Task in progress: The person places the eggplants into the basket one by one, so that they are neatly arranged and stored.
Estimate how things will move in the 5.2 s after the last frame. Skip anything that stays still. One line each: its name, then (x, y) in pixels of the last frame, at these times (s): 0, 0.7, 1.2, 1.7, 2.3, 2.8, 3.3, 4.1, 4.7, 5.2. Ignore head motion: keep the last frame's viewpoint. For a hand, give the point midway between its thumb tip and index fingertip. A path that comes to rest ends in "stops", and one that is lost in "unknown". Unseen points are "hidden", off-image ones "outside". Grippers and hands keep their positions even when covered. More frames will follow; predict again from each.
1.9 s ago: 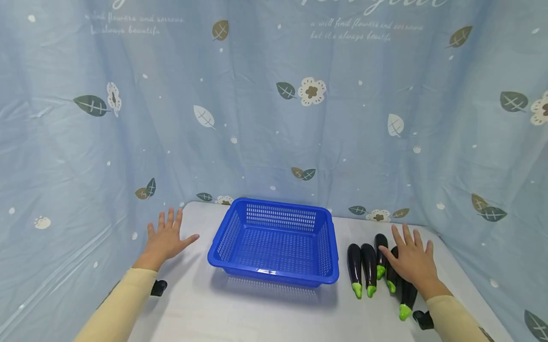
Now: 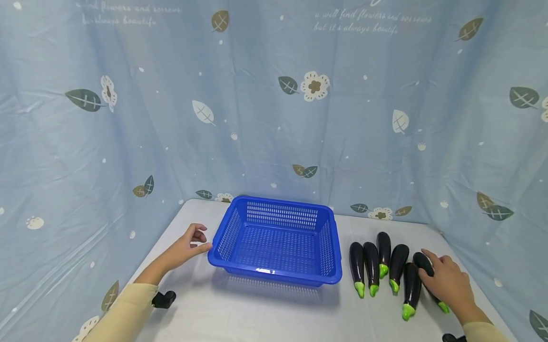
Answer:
dark purple eggplant: (430, 279) (429, 279) (429, 278) (429, 279) (430, 281) (430, 279) (431, 275) (419, 266) (408, 262) (394, 260)
left hand: (205, 239) (215, 242) (216, 245) (216, 247) (215, 247) (216, 246) (216, 247) stops
right hand: (426, 265) (430, 268) (428, 267) (427, 268) (428, 269) (429, 267) (432, 261) (421, 252) (409, 249) (394, 247)

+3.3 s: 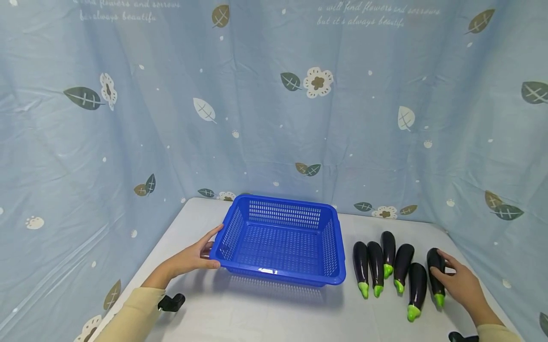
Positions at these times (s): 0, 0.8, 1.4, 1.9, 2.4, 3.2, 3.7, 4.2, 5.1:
dark purple eggplant: (437, 276) (424, 267) (413, 262) (399, 260) (390, 258) (376, 252) (371, 249) (364, 245) (346, 235)
right hand: (438, 262) (427, 252) (414, 249) (399, 247) (389, 246) (376, 239) (370, 236) (363, 231) (343, 222)

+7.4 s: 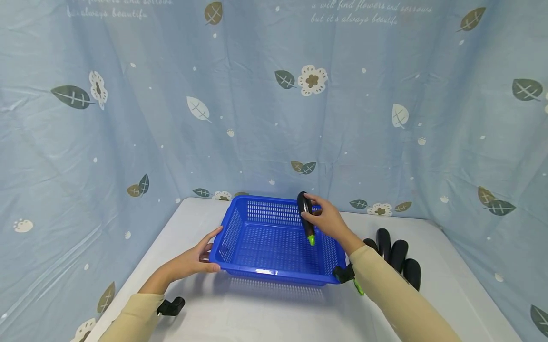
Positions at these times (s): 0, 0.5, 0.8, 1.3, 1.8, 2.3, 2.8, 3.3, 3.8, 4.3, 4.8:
dark purple eggplant: (307, 218) (296, 220) (290, 220) (281, 222) (273, 227) (269, 230) (260, 233) (255, 236) (253, 237) (248, 240) (245, 241)
right hand: (302, 206) (290, 208) (284, 209) (273, 212) (265, 217) (259, 221) (252, 225) (247, 228) stops

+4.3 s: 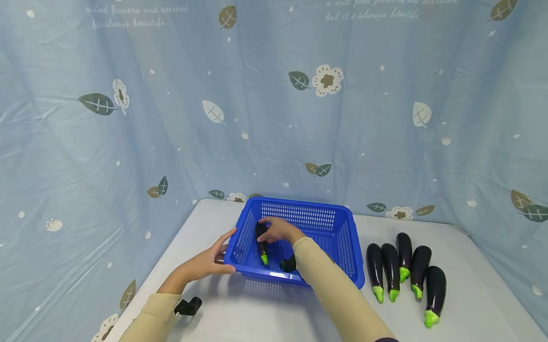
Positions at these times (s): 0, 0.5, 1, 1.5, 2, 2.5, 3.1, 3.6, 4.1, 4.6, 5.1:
right hand: (256, 233) (259, 233) (272, 228) (283, 224) (296, 220) (309, 216) (326, 211) (338, 213) (353, 218) (365, 227) (382, 234)

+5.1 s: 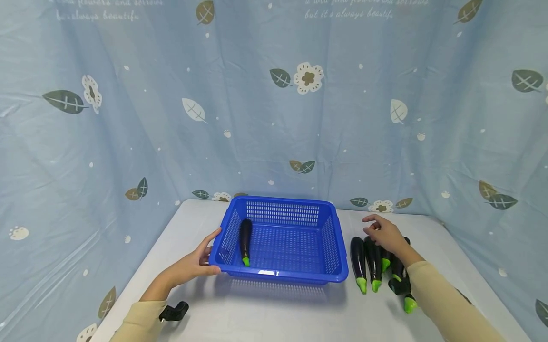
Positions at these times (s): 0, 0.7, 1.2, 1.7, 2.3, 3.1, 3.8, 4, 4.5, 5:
dark purple eggplant: (412, 284) (412, 284) (412, 284) (412, 284) (411, 281) (413, 284) (412, 276) (412, 273) (403, 262) (398, 262)
dark purple eggplant: (398, 260) (398, 260) (398, 260) (398, 260) (398, 260) (398, 260) (398, 260) (398, 260) (415, 269) (421, 268)
right hand: (364, 227) (391, 235) (409, 247) (414, 258) (411, 265) (410, 267) (412, 260) (411, 257) (403, 249) (395, 247)

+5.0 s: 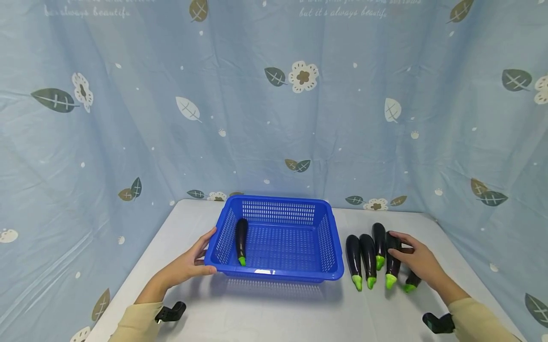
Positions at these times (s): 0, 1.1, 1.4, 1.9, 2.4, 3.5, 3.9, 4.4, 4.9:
dark purple eggplant: (393, 258) (372, 248) (365, 246) (356, 239) (346, 234) (329, 231) (321, 231) (313, 228) (305, 222)
right hand: (390, 244) (369, 233) (363, 230) (353, 222) (344, 218) (325, 215) (317, 215) (307, 212) (299, 207)

